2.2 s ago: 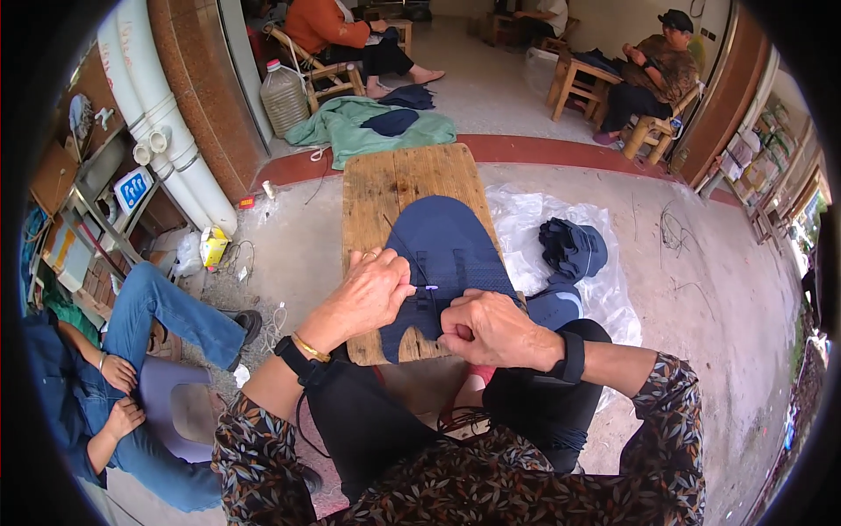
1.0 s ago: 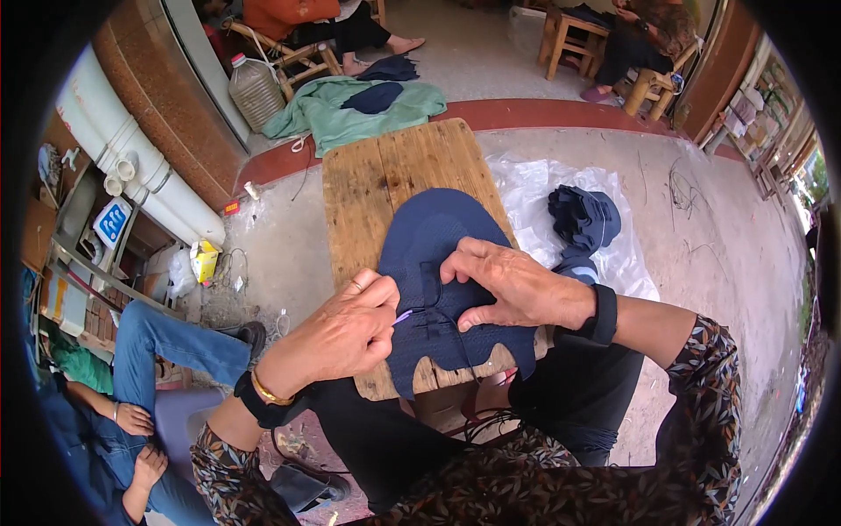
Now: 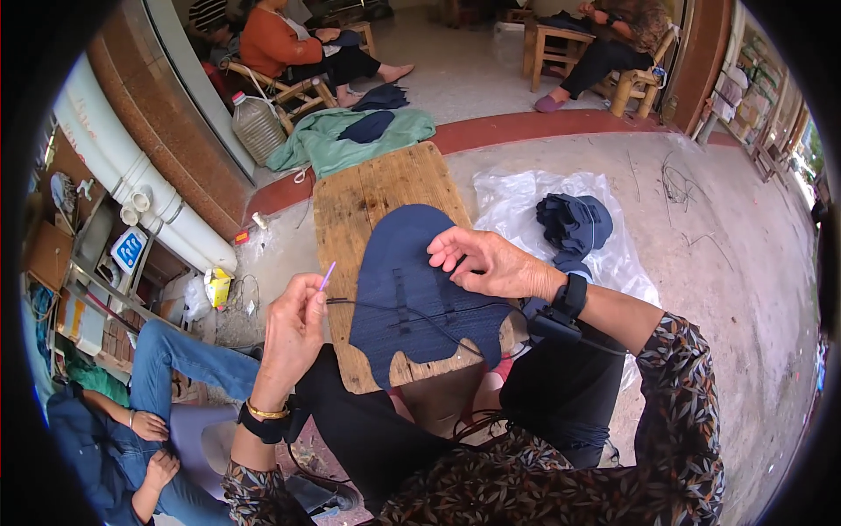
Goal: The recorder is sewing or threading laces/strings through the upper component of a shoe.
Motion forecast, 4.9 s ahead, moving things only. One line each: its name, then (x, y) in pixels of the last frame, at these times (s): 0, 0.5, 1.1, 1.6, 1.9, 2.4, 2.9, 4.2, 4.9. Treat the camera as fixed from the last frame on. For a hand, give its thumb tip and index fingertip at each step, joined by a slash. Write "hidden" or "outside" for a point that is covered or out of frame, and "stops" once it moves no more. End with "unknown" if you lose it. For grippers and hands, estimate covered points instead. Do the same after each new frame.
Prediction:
navy blue shoe upper: (420, 287) (420, 287) (420, 287) (420, 287) (419, 294) (425, 293) (426, 297) (436, 298) (433, 295)
purple plastic needle: (326, 279) (385, 278) (387, 261) (386, 277) (353, 280) (223, 314) (203, 327) (431, 306) (433, 302)
black shoelace: (401, 309) (431, 311) (441, 310) (448, 309) (423, 320) (401, 316) (400, 320) (437, 328) (439, 320)
left hand: (323, 291)/(327, 288) (375, 293)/(380, 286) (382, 281)/(389, 277) (380, 294)/(386, 290) (352, 295)/(357, 291) (225, 327)/(227, 323) (202, 337)/(205, 336) (405, 314)/(418, 308) (443, 339)/(412, 284)
right hand: (458, 283)/(432, 255) (523, 364)/(512, 331) (547, 355)/(528, 347) (480, 269)/(487, 236) (472, 329)/(467, 235) (474, 333)/(474, 243) (473, 333)/(470, 284) (459, 322)/(446, 278) (462, 298)/(457, 285)

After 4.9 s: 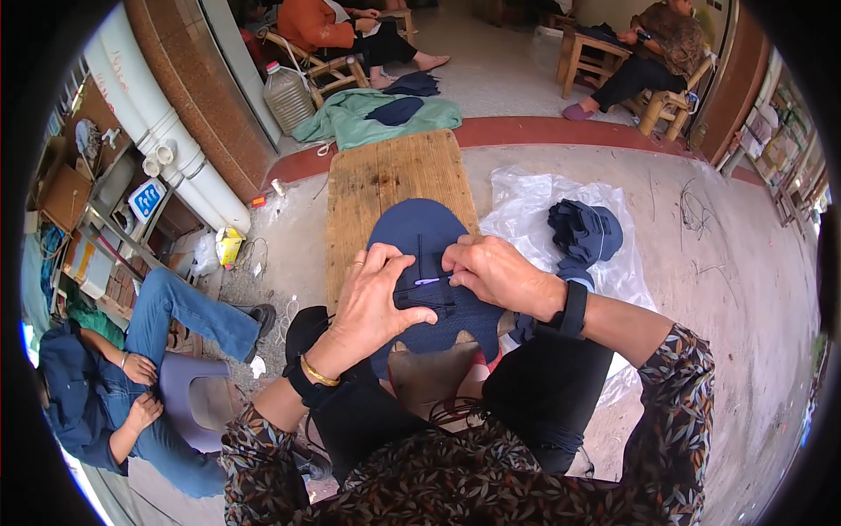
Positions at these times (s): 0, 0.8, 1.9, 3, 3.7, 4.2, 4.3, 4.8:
purple plastic needle: (427, 281) (464, 279) (493, 213) (552, 204) (602, 219) (417, 271) (415, 272) (410, 273)
black shoelace: (431, 300) (436, 290) (453, 274) (447, 292) (465, 294) (419, 296) stops
left hand: (432, 319)/(409, 261) (430, 323)/(408, 263) (433, 325)/(410, 263) (391, 316)/(389, 309) (422, 320)/(402, 271) (425, 311)/(391, 262) stops
right hand: (456, 282)/(453, 269) (482, 278)/(481, 269) (494, 214)/(499, 217) (552, 213)/(549, 214) (597, 223)/(592, 224) (440, 274)/(437, 266) (437, 275)/(435, 269) (420, 277)/(425, 269)

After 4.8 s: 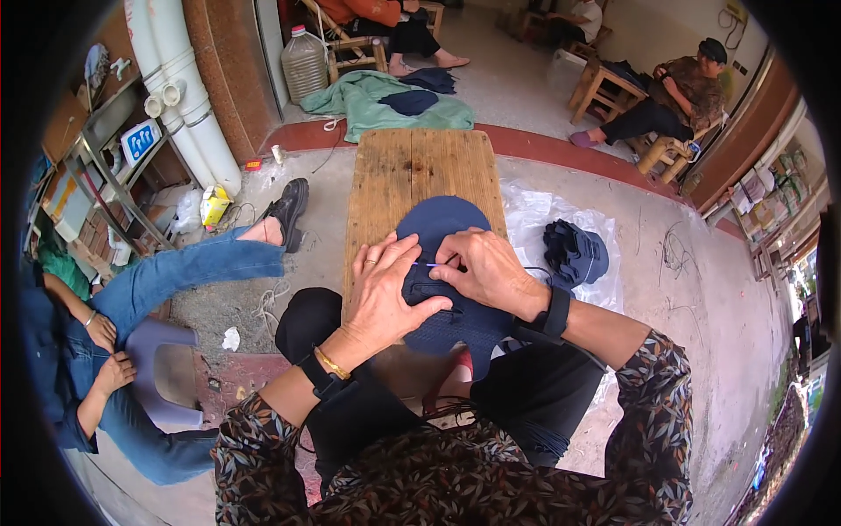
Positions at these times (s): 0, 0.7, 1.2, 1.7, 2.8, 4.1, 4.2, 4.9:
purple plastic needle: (432, 266) (429, 265) (425, 270) (412, 279) (394, 259) (262, 247) (269, 245) (440, 241)
black shoelace: (434, 287) (433, 294) (431, 296) (427, 296) (429, 286) (407, 275) (409, 275) (434, 289)
left hand: (443, 307)/(416, 251) (408, 266)/(407, 259) (403, 276)/(400, 272) (394, 287)/(385, 286) (392, 252)/(387, 261) (261, 237)/(274, 250) (271, 235)/(284, 245) (433, 257)/(437, 246)
right hand: (442, 271)/(448, 264) (447, 262)/(452, 244) (450, 309)/(452, 255) (454, 318)/(449, 263) (459, 318)/(457, 262) (466, 304)/(447, 256) (462, 303)/(446, 255) (470, 272)/(464, 246)

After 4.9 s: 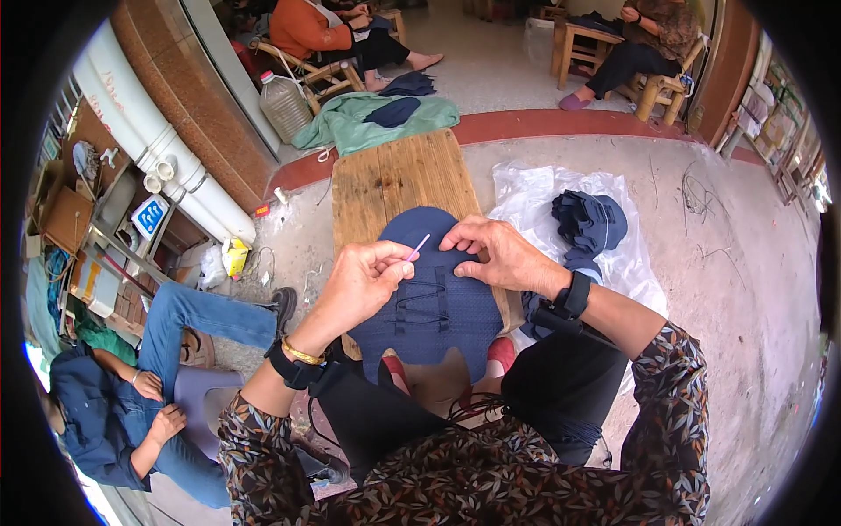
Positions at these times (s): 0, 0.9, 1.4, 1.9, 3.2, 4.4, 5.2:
purple plastic needle: (417, 249) (448, 202) (449, 207) (429, 231) (455, 283) (426, 277) (435, 271)
black shoelace: (420, 296) (416, 295) (413, 291) (351, 242) (440, 292) (435, 291) (430, 284)
left hand: (411, 266)/(417, 254) (406, 218)/(424, 227) (406, 225)/(408, 224) (433, 266)/(447, 268) (435, 316)/(415, 276) (412, 286)/(409, 278) (413, 286)/(405, 284)
right hand: (457, 271)/(446, 247) (452, 195)/(442, 202) (440, 224)/(432, 217) (420, 241)/(424, 243) (475, 291)/(461, 283) (453, 273)/(456, 262) (455, 296)/(449, 277)

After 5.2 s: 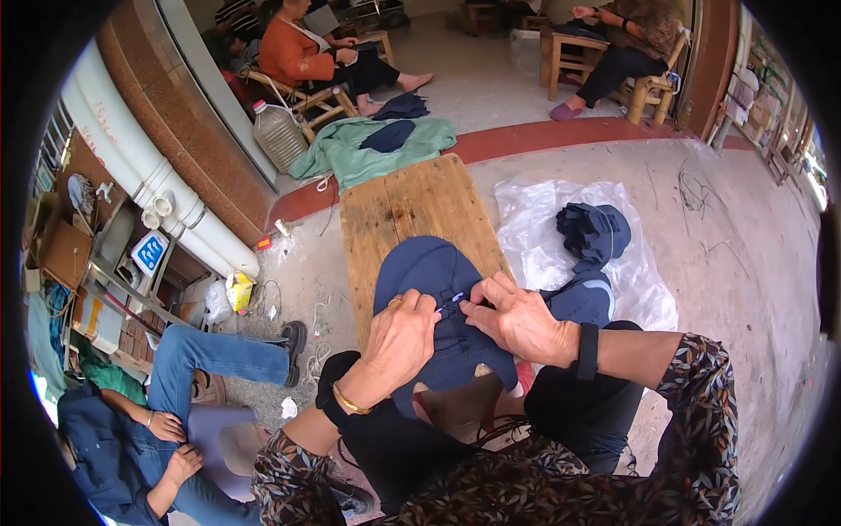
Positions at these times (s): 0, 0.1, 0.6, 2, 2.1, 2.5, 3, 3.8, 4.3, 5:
navy blue shoe upper: (440, 313) (437, 314) (440, 319) (480, 320) (483, 321) (455, 294) (456, 293) (449, 298) (454, 289) (461, 290)
purple plastic needle: (453, 300) (453, 300) (424, 332) (483, 328) (466, 300) (436, 292) (500, 280) (454, 291) (503, 267) (490, 301)
black shoelace: (449, 313) (447, 314) (443, 314) (460, 327) (464, 321) (445, 316) (454, 296) (449, 301) (460, 283) (464, 292)
left hand: (432, 316)/(423, 315) (430, 322)/(422, 322) (410, 351)/(407, 343) (450, 331)/(416, 267) (448, 328)/(419, 267) (444, 323)/(401, 255) (440, 318)/(422, 268) (412, 296)/(413, 290) (429, 310)/(420, 269) (451, 327)/(437, 274)
right hand: (476, 323)/(468, 305) (476, 327)/(466, 309) (482, 325)/(471, 310) (487, 325)/(478, 317) (476, 311)/(470, 304) (457, 303)/(452, 300) (512, 295)/(498, 291) (474, 302)/(469, 300) (519, 284)/(509, 283) (513, 308)/(503, 301)

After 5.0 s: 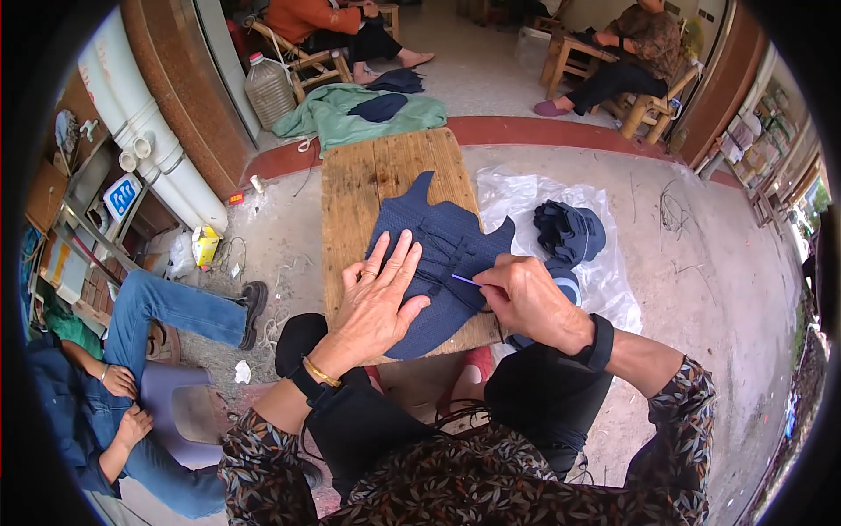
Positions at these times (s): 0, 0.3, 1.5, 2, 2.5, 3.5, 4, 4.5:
navy blue shoe upper: (436, 266) (433, 267) (427, 274) (424, 265) (451, 262) (430, 283) (438, 277) (426, 289)
purple plastic needle: (465, 280) (454, 278) (457, 292) (451, 261) (455, 254) (464, 239) (457, 195) (457, 246)
black shoelace: (440, 267) (436, 272) (449, 303) (449, 286) hidden hidden (452, 265) (435, 291)
left hand: (422, 302)/(415, 246) (427, 306)/(412, 250) (431, 331)/(424, 265) (440, 337)/(434, 280) (456, 332)/(467, 288) (448, 349)/(443, 280) (437, 351)/(436, 281) (413, 311)/(414, 293)
right hand: (488, 290)/(478, 282) (470, 289)/(476, 281) (434, 268)/(447, 266) (440, 234)/(450, 252) (454, 253)/(466, 250) (454, 259)/(454, 261) (446, 214)/(446, 219) (455, 267)/(451, 269)

